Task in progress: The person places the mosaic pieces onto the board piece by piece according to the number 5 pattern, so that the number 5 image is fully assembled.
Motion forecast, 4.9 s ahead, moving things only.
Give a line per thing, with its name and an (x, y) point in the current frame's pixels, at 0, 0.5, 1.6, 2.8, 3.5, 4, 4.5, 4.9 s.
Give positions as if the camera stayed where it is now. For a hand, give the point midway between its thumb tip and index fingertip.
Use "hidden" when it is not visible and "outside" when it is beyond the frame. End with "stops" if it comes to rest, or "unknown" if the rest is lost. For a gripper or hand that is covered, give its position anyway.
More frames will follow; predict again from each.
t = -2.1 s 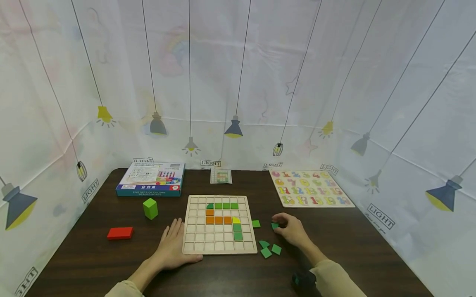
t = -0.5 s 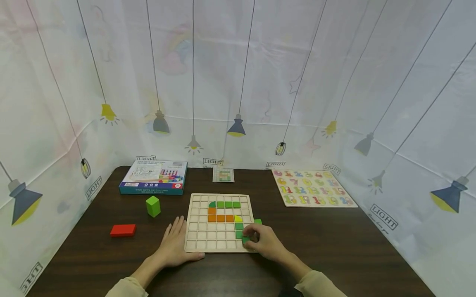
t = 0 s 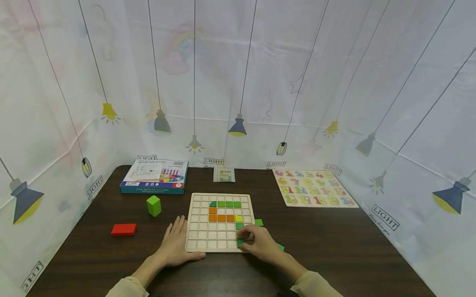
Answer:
dark green square tile: (280, 247) (280, 247) hidden (279, 247) (262, 239) (242, 240) (233, 243) (232, 243)
right hand: (247, 237) (248, 238) (276, 235) (286, 242) (269, 234) (249, 234) (241, 237) (240, 237)

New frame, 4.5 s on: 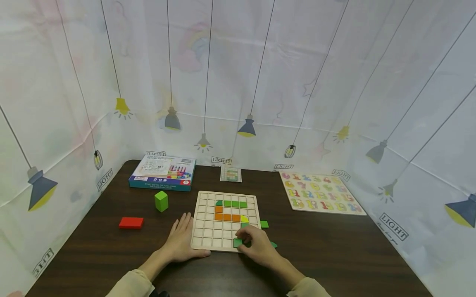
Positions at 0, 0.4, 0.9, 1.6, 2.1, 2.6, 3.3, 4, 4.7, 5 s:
dark green square tile: (273, 254) (273, 254) (273, 254) (273, 254) (273, 254) (273, 253) (272, 254) (268, 243) (239, 241) (231, 240)
right hand: (246, 237) (245, 237) (255, 233) (280, 239) (284, 243) (280, 246) (277, 248) (276, 236) (248, 235) (240, 234)

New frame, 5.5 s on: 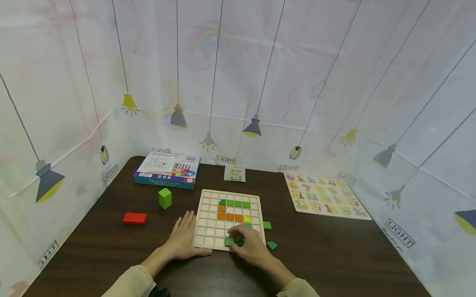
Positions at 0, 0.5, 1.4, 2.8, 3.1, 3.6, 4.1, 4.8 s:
dark green quarter-circle tile: (272, 245) (272, 245) hidden (276, 245) (277, 245) (276, 244) (269, 238) (223, 239)
right hand: (238, 235) (238, 235) (276, 234) (281, 242) (283, 240) (283, 239) (275, 234) (233, 233)

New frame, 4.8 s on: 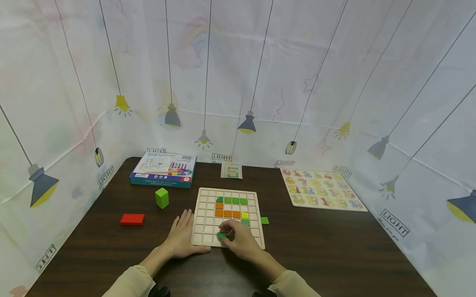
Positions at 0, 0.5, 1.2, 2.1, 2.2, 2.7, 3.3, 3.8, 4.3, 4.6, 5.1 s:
light green square tile: (265, 220) (265, 220) (265, 220) (265, 220) (265, 220) (265, 220) (264, 220) (264, 222) (266, 219) (255, 218) (229, 222)
right hand: (230, 230) (224, 232) (226, 232) (263, 214) (268, 213) (277, 215) (275, 216) (274, 217) (274, 215) (264, 215) (241, 216)

